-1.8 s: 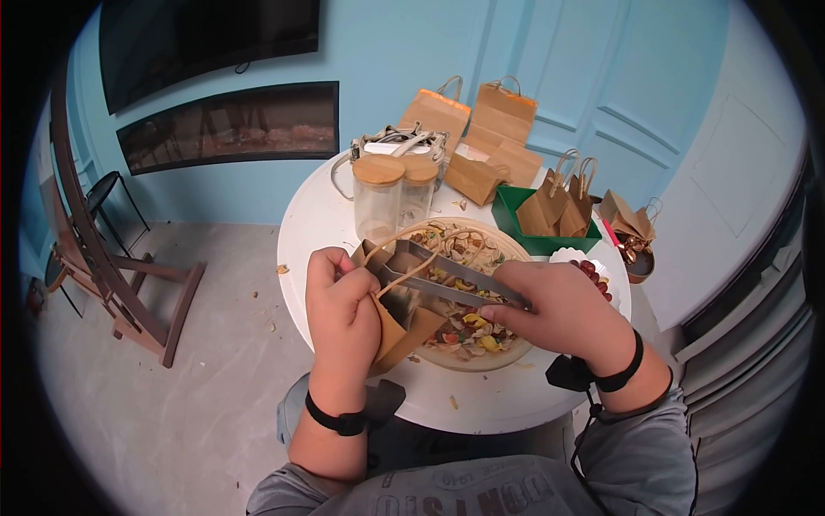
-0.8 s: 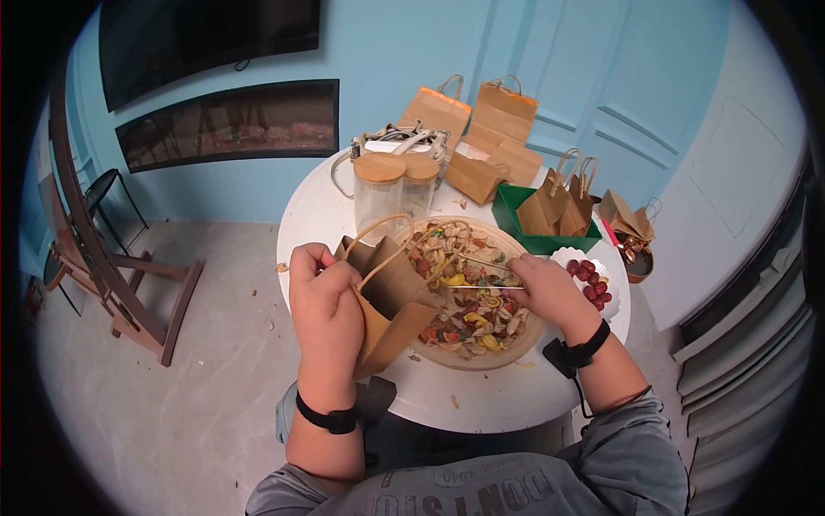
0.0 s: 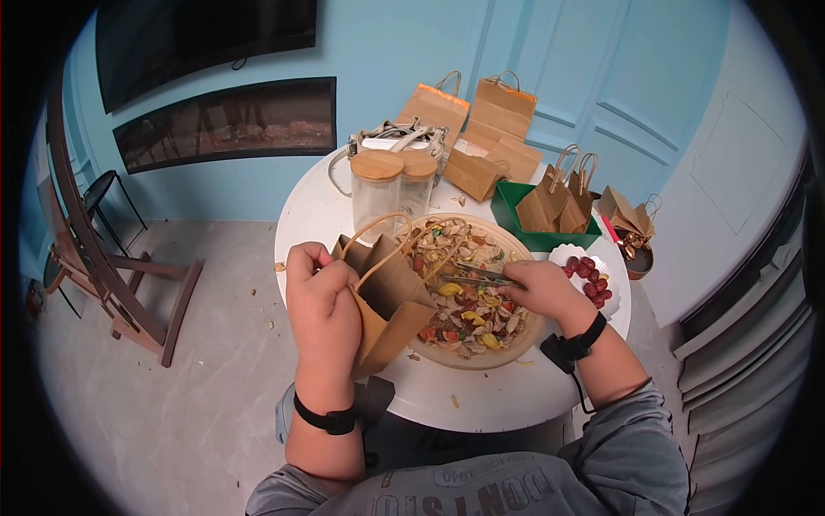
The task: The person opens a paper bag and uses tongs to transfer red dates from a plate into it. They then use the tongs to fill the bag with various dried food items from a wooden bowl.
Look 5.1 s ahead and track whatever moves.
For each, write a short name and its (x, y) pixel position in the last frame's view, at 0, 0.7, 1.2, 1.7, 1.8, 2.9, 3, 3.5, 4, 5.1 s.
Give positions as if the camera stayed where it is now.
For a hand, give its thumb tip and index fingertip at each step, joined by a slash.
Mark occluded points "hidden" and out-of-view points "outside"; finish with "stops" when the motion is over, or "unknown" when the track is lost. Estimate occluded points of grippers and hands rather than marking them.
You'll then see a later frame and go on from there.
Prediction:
brown paper bag with handles: (385, 304) (390, 304) (384, 302) (396, 305) (397, 312) (389, 325) (398, 353) (480, 378) (440, 288) hidden
metal tongs: (480, 276) (494, 240) (492, 230) (481, 261) (455, 281) (503, 299) stops
clump of yellow and brown dried food: (438, 270) (437, 222) (439, 205) (424, 241) (396, 274) hidden hidden hidden hidden hidden
left hand: (342, 279)/(350, 278) (344, 281)/(350, 278) (335, 278)/(343, 277) (347, 280)/(355, 280) (348, 279)/(356, 278) (359, 346)/(380, 370) (377, 358)/(400, 380) (446, 358)/(430, 290) (403, 284)/(397, 265) unknown
right hand: (501, 291)/(513, 282) (528, 270)/(542, 251) (524, 264)/(543, 245) (530, 290)/(546, 267) (495, 312)/(517, 288) (431, 397)/(421, 332) (432, 378)/(419, 333) (514, 369)/(500, 351) (564, 309)/(556, 298) (546, 280)/(545, 278)

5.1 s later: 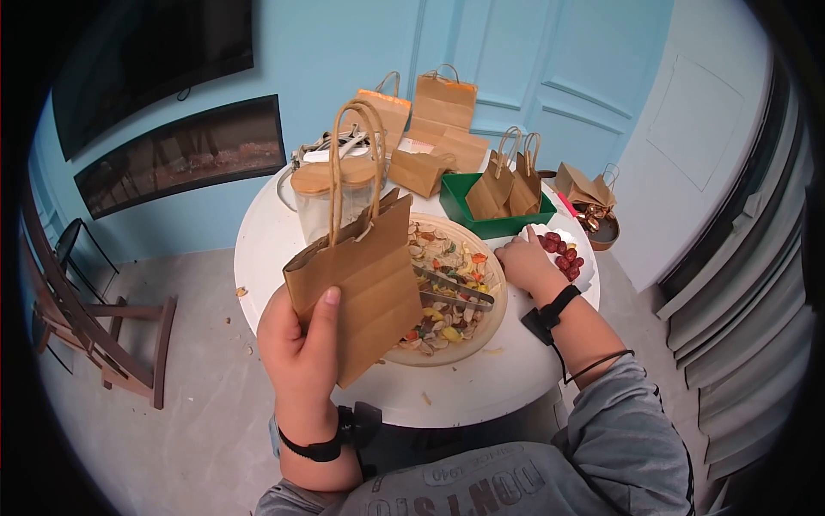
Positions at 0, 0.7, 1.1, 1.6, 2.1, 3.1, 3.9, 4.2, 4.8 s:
brown paper bag with handles: hidden (382, 289) (374, 287) (365, 290) (394, 308) (439, 345) (453, 346) (463, 355) (446, 366)
wooden clip: hidden (512, 279) (509, 271) (521, 270) (537, 268) (546, 281) (527, 312) (522, 319) (524, 176)
right hand: (505, 265)/(503, 263) (528, 301)/(523, 295) (511, 278)/(505, 262) (504, 288)/(508, 283) (534, 265)/(525, 255) (539, 294)/(527, 278) (534, 315)/(523, 292) (518, 327)/(517, 300) (486, 365)/(471, 318)

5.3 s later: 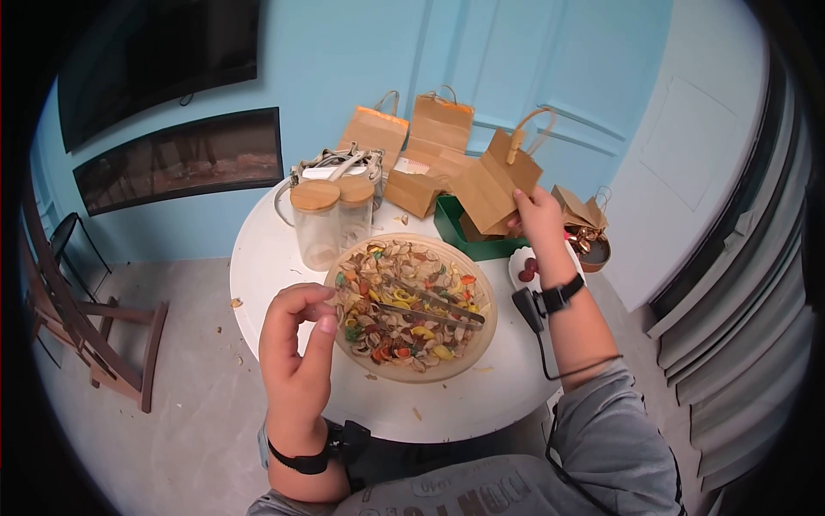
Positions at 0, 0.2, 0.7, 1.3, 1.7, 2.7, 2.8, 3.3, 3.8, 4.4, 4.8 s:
brown paper bag with handles: (495, 183) (479, 204) (469, 211) stops
wooden clip: (514, 146) (480, 168) (469, 187) hidden hidden hidden hidden hidden hidden hidden hidden
brown paper bag with handles: (414, 192) (414, 192) (414, 192) (414, 192) (404, 197) (397, 225) (413, 329) (444, 375) (429, 362) (417, 418) (453, 410)
left hand: (332, 320)/(325, 294) (332, 315)/(327, 296) (330, 307)/(326, 291) (315, 302)/(313, 293) (302, 313)/(299, 305) (308, 308)/(305, 289) (323, 307)/(317, 273) (367, 340)/(327, 260) (360, 330)/(356, 284) (395, 354)/(376, 356) (407, 363)/(426, 358)
right hand: (516, 189)/(513, 198) (491, 200)/(494, 208) (475, 189)/(491, 190) (425, 203)/(426, 200) (426, 200)/(431, 198) (476, 279)/(483, 275) (497, 344)/(493, 341) (478, 381)/(476, 379) (468, 375)/(468, 370) (471, 391)/(447, 371) (442, 356)/(416, 336)

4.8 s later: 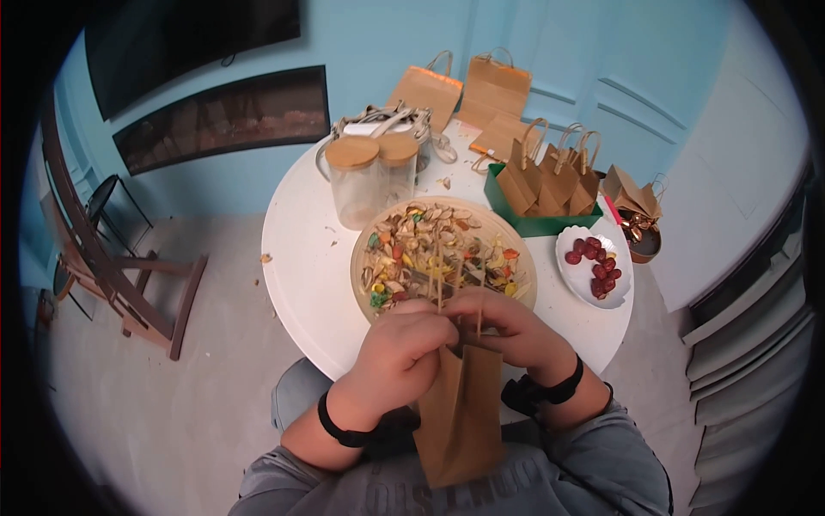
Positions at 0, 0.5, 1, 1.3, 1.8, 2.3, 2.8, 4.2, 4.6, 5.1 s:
metal tongs: (458, 276) (458, 276) (458, 276) (458, 276) (458, 276) (458, 276) (458, 276) (453, 275) (494, 249) (453, 286)
brown paper bag with handles: (459, 410) (465, 376) (469, 379) (410, 386) (391, 347) (387, 347) (371, 328) (379, 339) stops
left hand: (426, 342)/(446, 341) (371, 354)/(400, 348) (393, 400)/(418, 394) (354, 414)/(356, 409) (337, 366)/(338, 357) (391, 410)/(379, 362) (373, 330)/(340, 307) (367, 342)/(348, 321) (373, 348)/(351, 324) (368, 342)/(349, 321)
right hand: (467, 339)/(440, 314) (524, 328)/(515, 327) (525, 327)/(519, 332) (476, 352)/(463, 354) (455, 341)/(416, 344) (445, 347)/(418, 345) (436, 360)/(400, 350) (472, 302)/(478, 279) (512, 267)/(516, 256) (467, 302)/(477, 289)

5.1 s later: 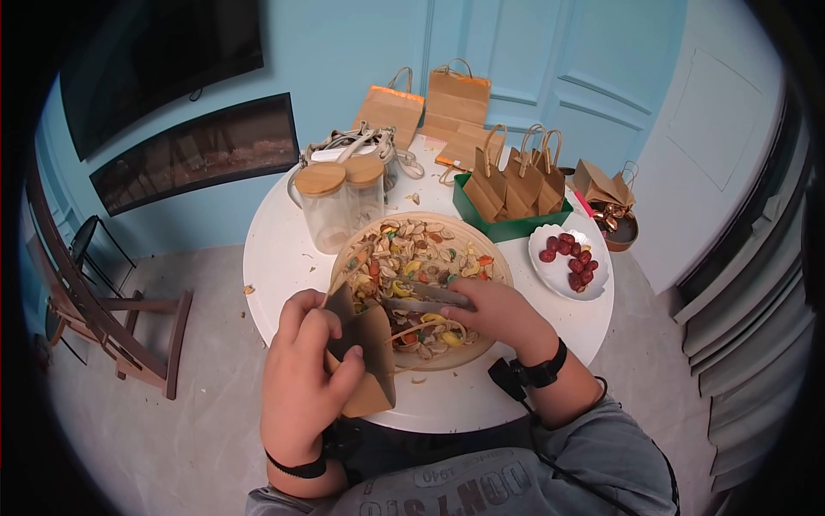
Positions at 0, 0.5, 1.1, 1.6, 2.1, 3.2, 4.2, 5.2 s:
metal tongs: (429, 298) (424, 292) (434, 266) (392, 293) (399, 301) (434, 288) (427, 294) (426, 253)
brown paper bag with handles: (362, 353) (363, 352) (357, 353) (343, 346) (349, 347) (328, 312) (318, 290) (322, 282)
clump of yellow dried slices: hidden (403, 284) (403, 255) (356, 295) hidden hidden hidden hidden
left hand: (351, 359)/(330, 341) (351, 355)/(331, 339) (350, 350)/(328, 334) (335, 332)/(313, 334) (320, 340)/(320, 331) (308, 324)/(316, 315) (289, 328)/(303, 269) (295, 328)/(299, 262)
right hand: (445, 311)/(454, 298) (441, 310)/(452, 295) (456, 286)/(475, 278) (430, 304)/(448, 283) (442, 316)/(451, 285) (451, 299)/(462, 285) (458, 306)/(457, 287) (462, 271)/(486, 266)

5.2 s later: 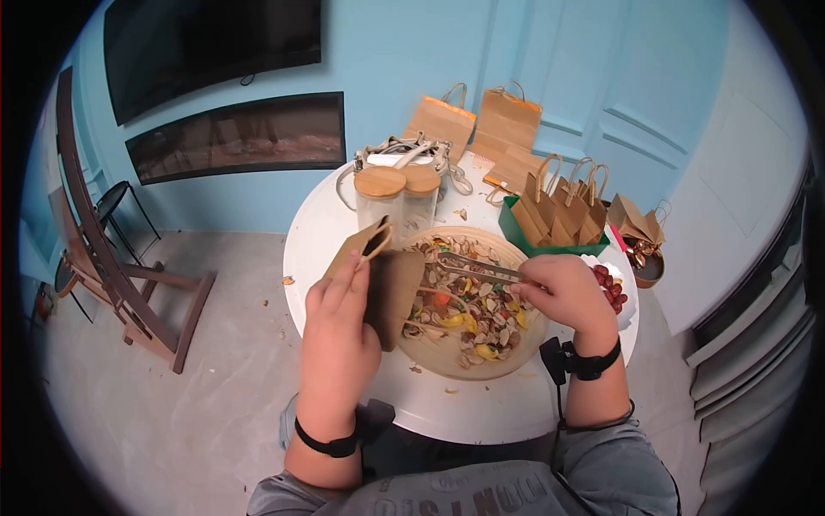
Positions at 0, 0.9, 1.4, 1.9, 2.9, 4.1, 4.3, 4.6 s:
metal tongs: (481, 268) (492, 277) (470, 298) (472, 301) (430, 268) (481, 310) stops
clump of orange and brown dried food: (441, 299) (441, 299) (441, 299) (439, 296) (379, 293) hidden hidden hidden
left hand: (348, 325)/(365, 261) (338, 321)/(348, 257) (344, 319)/(355, 257) (338, 320)/(350, 259) (351, 322)/(360, 258) stops
right hand: (513, 290)/(535, 287) (521, 304)/(539, 285) (491, 318)/(500, 300) (496, 315)/(508, 307) (471, 292)/(487, 271) (500, 323)/(508, 312) stops

